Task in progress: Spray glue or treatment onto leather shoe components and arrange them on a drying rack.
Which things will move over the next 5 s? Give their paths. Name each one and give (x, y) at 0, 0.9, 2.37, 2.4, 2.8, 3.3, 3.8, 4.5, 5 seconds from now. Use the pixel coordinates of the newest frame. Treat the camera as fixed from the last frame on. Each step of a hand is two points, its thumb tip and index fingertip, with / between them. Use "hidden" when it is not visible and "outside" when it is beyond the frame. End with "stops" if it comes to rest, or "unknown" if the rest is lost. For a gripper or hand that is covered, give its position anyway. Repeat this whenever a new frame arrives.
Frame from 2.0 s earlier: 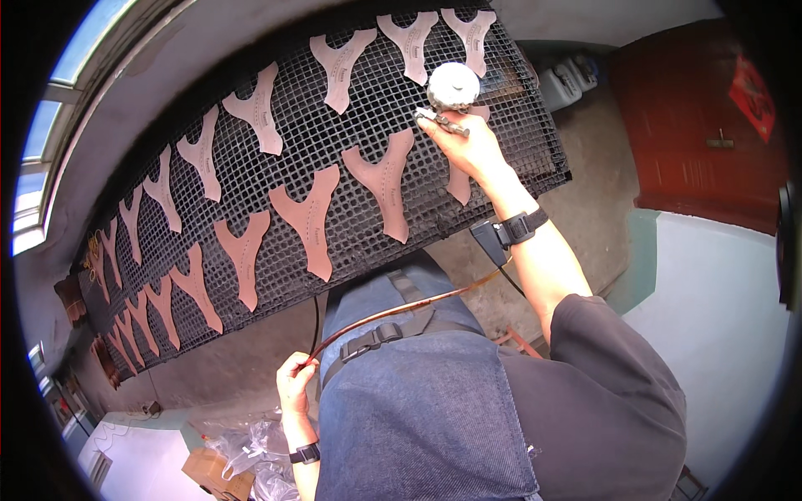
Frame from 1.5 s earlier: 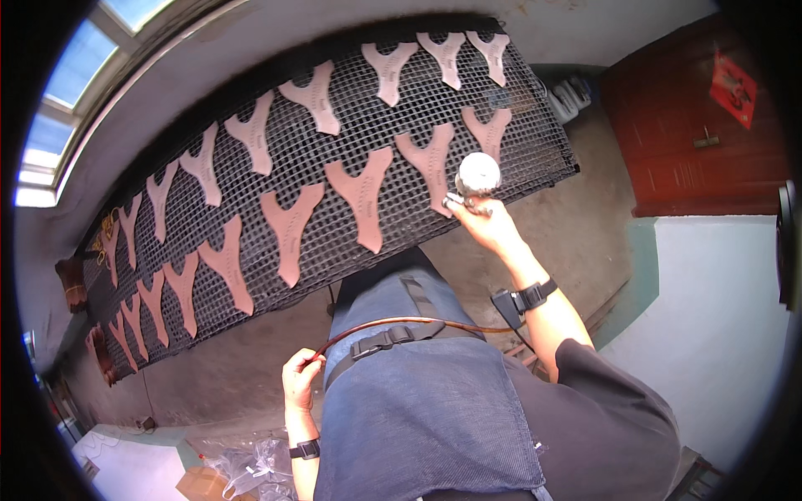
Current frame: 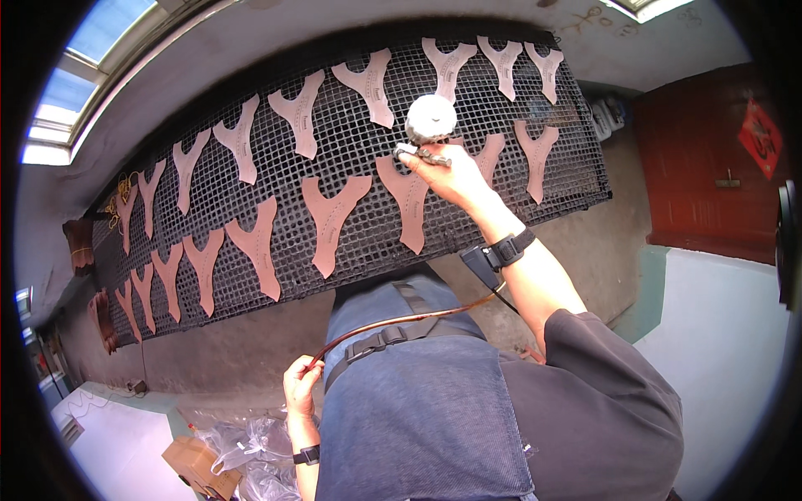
spray gun with white cup: (429, 132) (453, 253) (441, 221) (441, 230) (398, 227) (372, 190) (365, 147) (348, 279) (371, 260)
reddish-brown air hose: (403, 319) (400, 341) (366, 352) (362, 355) (331, 366) (332, 352) (324, 342) (306, 372) (309, 368)
left hand: (318, 369)/(320, 365) (306, 361)/(307, 356) (282, 371)/(284, 367) (279, 373)/(281, 369) (258, 373)/(260, 372) (256, 368)/(260, 366) (255, 368)/(257, 366) (239, 373)/(241, 371) (237, 368)/(240, 365)
right hand: (403, 160)/(411, 157) (430, 284)/(445, 282) (407, 244)/(418, 240) (406, 253)/(416, 247) (362, 253)/(378, 241) (344, 218)/(366, 218) (332, 174)/(346, 171) (322, 304)/(342, 305) (341, 285)/(362, 282)

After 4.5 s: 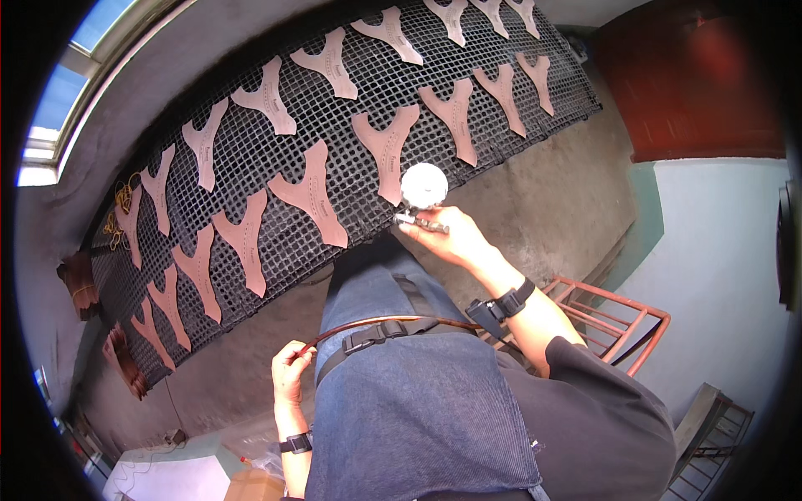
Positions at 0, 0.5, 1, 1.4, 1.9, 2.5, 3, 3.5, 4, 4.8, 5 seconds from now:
spray gun with white cup: (422, 198) (441, 175) (459, 90) (432, 88) (407, 185) (326, 159) (316, 117) (339, 179) (373, 233) (356, 115) (347, 103)
reddish-brown air hose: (396, 318) (400, 311) (418, 273) (403, 277) (362, 336) (341, 323) (340, 311) (348, 330) (360, 343) (356, 308) (348, 306)
left hand: (310, 355)/(311, 353) (308, 348)/(309, 345) (318, 332)/(319, 328) (312, 339)/(314, 335) (288, 379)/(290, 375) (280, 373)/(283, 368) (284, 371)/(286, 367) (288, 378)/(290, 374) (287, 377)/(288, 372) (284, 368)/(285, 362) (280, 371)/(281, 365)
right hand: (404, 230)/(419, 230) (419, 205)/(433, 203) (436, 113)/(441, 111) (404, 116)/(405, 109) (376, 217)/(384, 209) (311, 195)/(331, 191) (296, 155)/(311, 150) (326, 218)/(344, 214) (359, 272)/(371, 262) (336, 148)/(348, 143) (324, 137)/(337, 136)

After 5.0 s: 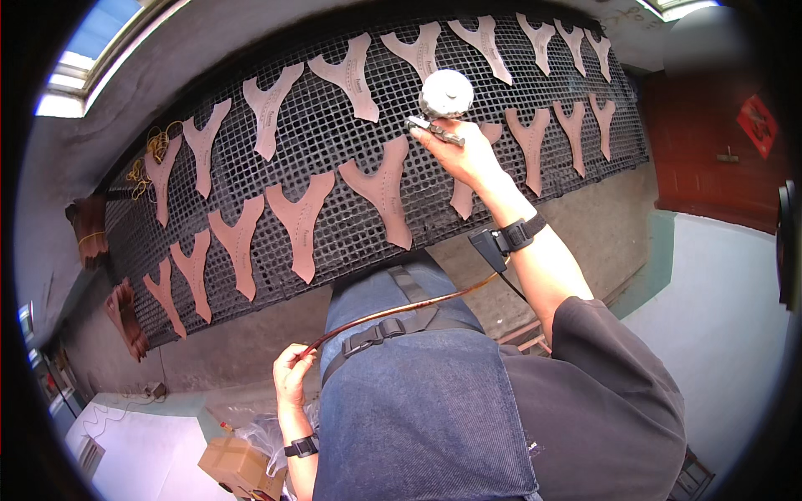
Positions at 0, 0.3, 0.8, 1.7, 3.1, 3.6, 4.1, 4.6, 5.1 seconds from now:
spray gun with white cup: (444, 108) (441, 138) (371, 225) (330, 144) (343, 235) (373, 145) (319, 218) (243, 240) (262, 200)
reddish-brown air hose: (403, 308) (380, 323) (317, 367) (306, 344) (309, 360) (308, 339) (273, 358) (240, 373) (251, 357)
left hand: (310, 358)/(312, 351) (295, 360)/(297, 353) (251, 379)/(254, 373) (244, 369)/(245, 361) (242, 367)/(243, 359) (239, 359)/(240, 349) (217, 365)/(219, 358) (200, 376)/(201, 368) (204, 370)/(205, 363)
right hand: (415, 136)/(423, 136) (409, 167)/(417, 161) (337, 255)/(351, 240) (299, 177)/(318, 170) (319, 265)/(340, 263) (340, 173)/(359, 171) (291, 246)/(305, 230) (222, 263)/(237, 250) (242, 229)/(263, 226)

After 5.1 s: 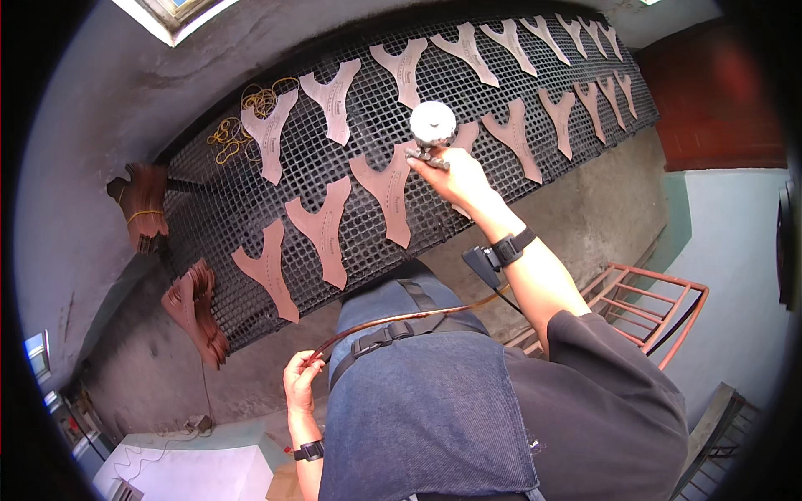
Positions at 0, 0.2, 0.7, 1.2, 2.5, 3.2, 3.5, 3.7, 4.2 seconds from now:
spray gun with white cup: (431, 135) (429, 113) (391, 147) (426, 246) (436, 126) (393, 238) (347, 189) (337, 185) (346, 149)
reddish-brown air hose: (406, 316) (406, 307) (396, 321) (392, 343) (404, 316) (370, 369) (352, 364) (349, 352) (346, 340)
left hand: (318, 362)/(318, 353) (321, 362)/(320, 353) (319, 370)/(319, 362) (310, 369)/(310, 361) (316, 361)/(315, 352) (304, 402)/(303, 393) (293, 399)/(292, 390) (289, 392)/(289, 383) (284, 387)/(283, 377)
right hand: (409, 163)/(422, 166) (405, 139)/(416, 141) (375, 183)/(390, 180) (410, 280)/(425, 273) (408, 155)/(413, 152) (372, 272)/(381, 256) (321, 226)/(340, 216) (319, 222)/(338, 215) (321, 182)/(336, 177)

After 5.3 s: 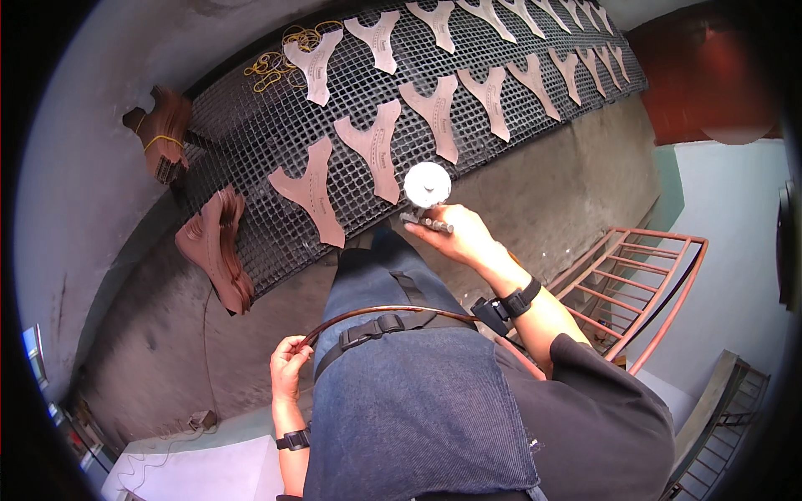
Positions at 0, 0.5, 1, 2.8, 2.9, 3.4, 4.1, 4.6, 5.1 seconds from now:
spray gun with white cup: (427, 197) (428, 109) (423, 71) (305, 118) (297, 127) (355, 208) (366, 191) (359, 95) (341, 123)
reddish-brown air hose: (391, 308) (404, 274) (401, 264) (346, 305) (347, 307) (357, 331) (364, 331) (364, 294) (359, 289)
left hand: (307, 348)/(306, 338) (310, 335)/(309, 324) (311, 337)/(309, 327) (292, 369)/(290, 359) (294, 371)/(291, 361) (296, 377)/(294, 366) (296, 374)/(294, 364) (293, 357)/(292, 348) (293, 351)/(291, 341)
right hand: (409, 230)/(423, 226) (408, 138)/(421, 140) (398, 97)/(404, 98) (290, 154)/(307, 149) (283, 166)/(301, 159) (345, 249)/(361, 236) (353, 229)/(371, 221) (334, 128)/(353, 126) (324, 156)/(341, 151)

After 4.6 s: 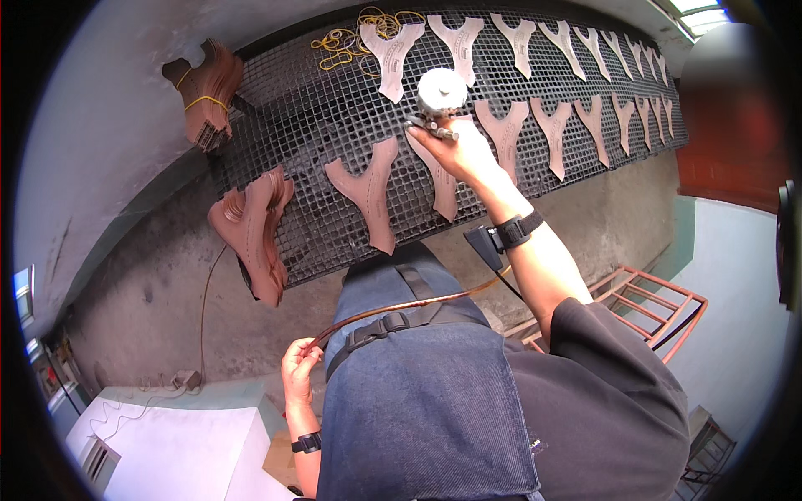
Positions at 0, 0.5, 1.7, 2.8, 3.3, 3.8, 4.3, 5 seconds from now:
spray gun with white cup: (440, 104) (417, 129) (567, 290) (650, 298) (683, 214) (680, 102) (667, 90) (680, 94)
reddish-brown air hose: (406, 304) (402, 299) (481, 298) (631, 239) (652, 196) (676, 163) (666, 155) (678, 149)
left hand: (317, 350)/(315, 340) (317, 345)/(316, 333) (422, 293)/(424, 284) (626, 199)/(625, 201) (635, 174)/(634, 173) (649, 179)/(641, 169) (620, 250)/(613, 246) (615, 247)/(608, 244)
right hand: (409, 133)/(425, 133) (395, 161)/(409, 157) (547, 299)/(546, 290) (645, 289)/(639, 290) (678, 210)/(674, 211) (674, 101)/(671, 103) (662, 90)/(657, 92) (686, 89)/(681, 88)

